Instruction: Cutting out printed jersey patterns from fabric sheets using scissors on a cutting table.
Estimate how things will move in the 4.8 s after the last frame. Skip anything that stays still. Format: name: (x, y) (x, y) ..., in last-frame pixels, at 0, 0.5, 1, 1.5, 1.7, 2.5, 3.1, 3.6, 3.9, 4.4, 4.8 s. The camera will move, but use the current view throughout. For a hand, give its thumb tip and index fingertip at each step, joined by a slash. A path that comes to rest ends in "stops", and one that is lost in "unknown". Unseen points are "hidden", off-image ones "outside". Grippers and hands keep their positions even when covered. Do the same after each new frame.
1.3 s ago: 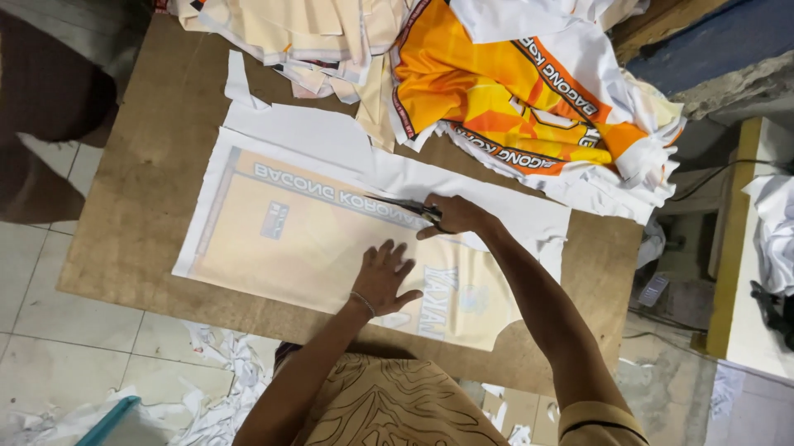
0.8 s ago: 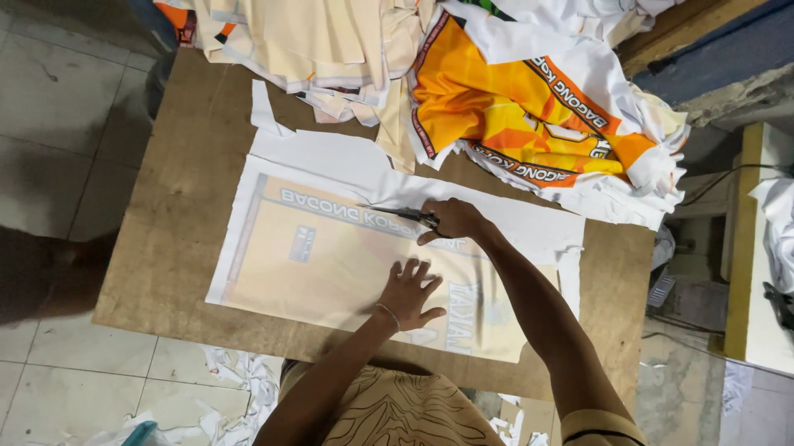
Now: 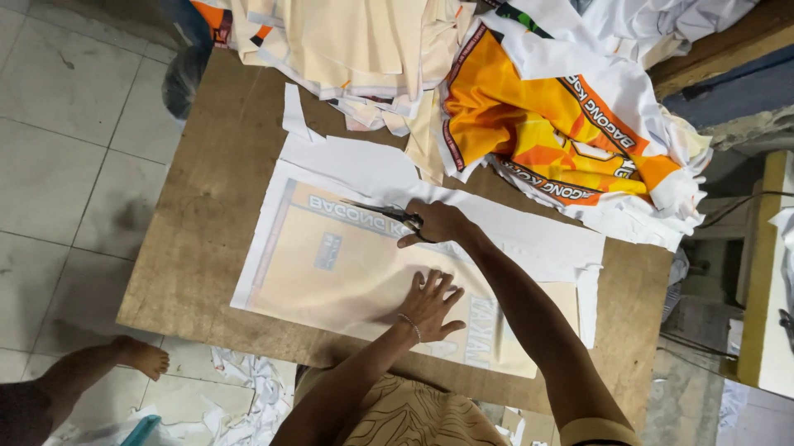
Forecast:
black-handled scissors: (397, 214) (373, 206) (341, 195) (310, 213) (358, 220) (569, 309) (405, 410) (362, 404) (362, 393) (363, 394) (366, 365)
peach printed jersey panel: (397, 279) (401, 276) (405, 277) (406, 292) (405, 284) (439, 293) (506, 315) (495, 312) stops
long white fabric offcut: (447, 202) (447, 202) (447, 202) (447, 202) (477, 220) (626, 364) stops
left hand: (465, 324)/(459, 291) (461, 323)/(457, 290) (457, 325)/(449, 296) (479, 342)/(479, 317) (492, 372)/(494, 352) (381, 342)/(384, 323) (353, 324)/(347, 313) (354, 348)/(341, 337) (354, 351)/(343, 339) (359, 348)/(343, 337) (344, 349)/(342, 338)
right hand: (397, 246)/(409, 217) (371, 235)/(382, 209) (340, 227)/(353, 201) (309, 238)/(330, 213) (351, 260)/(376, 233) (559, 323)/(571, 315) (406, 445)/(409, 419) (348, 419)/(352, 401) (351, 416)/(351, 402) (348, 408)/(354, 402) (353, 380)/(362, 377)

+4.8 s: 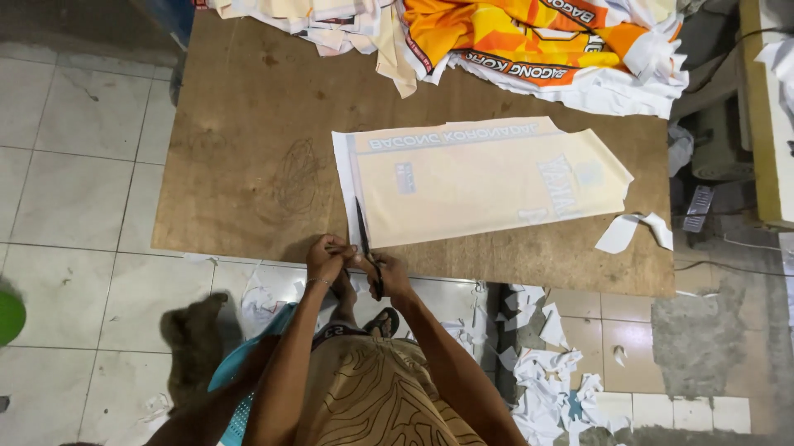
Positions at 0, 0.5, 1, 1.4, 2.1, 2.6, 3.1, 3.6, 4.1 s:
black-handled scissors: (366, 245) (362, 223) (359, 195) (357, 184) (420, 149) (543, 199) (601, 225) (582, 213) (585, 220)
peach printed jersey panel: (481, 181) (484, 178) (486, 175) (486, 173) (486, 173) (434, 192) (485, 194) outside outside
short white fabric strip: (346, 192) (345, 186) (348, 195) (348, 194) (210, 200) hidden hidden hidden hidden
left hand: (350, 251)/(346, 242) (344, 253)/(345, 247) (353, 253)/(346, 247) (357, 252)/(345, 249) (281, 194)/(253, 187) (324, 177)/(307, 171) (478, 208)/(477, 198) outside (428, 40)/(431, 46)
right hand: (354, 255)/(366, 263) (349, 228)/(359, 241) (347, 196)/(356, 217) (339, 189)/(354, 203) (407, 173)/(423, 172) (534, 210)/(546, 213) (588, 246)/(610, 227) (571, 238)/(585, 216) (574, 235)/(588, 225)

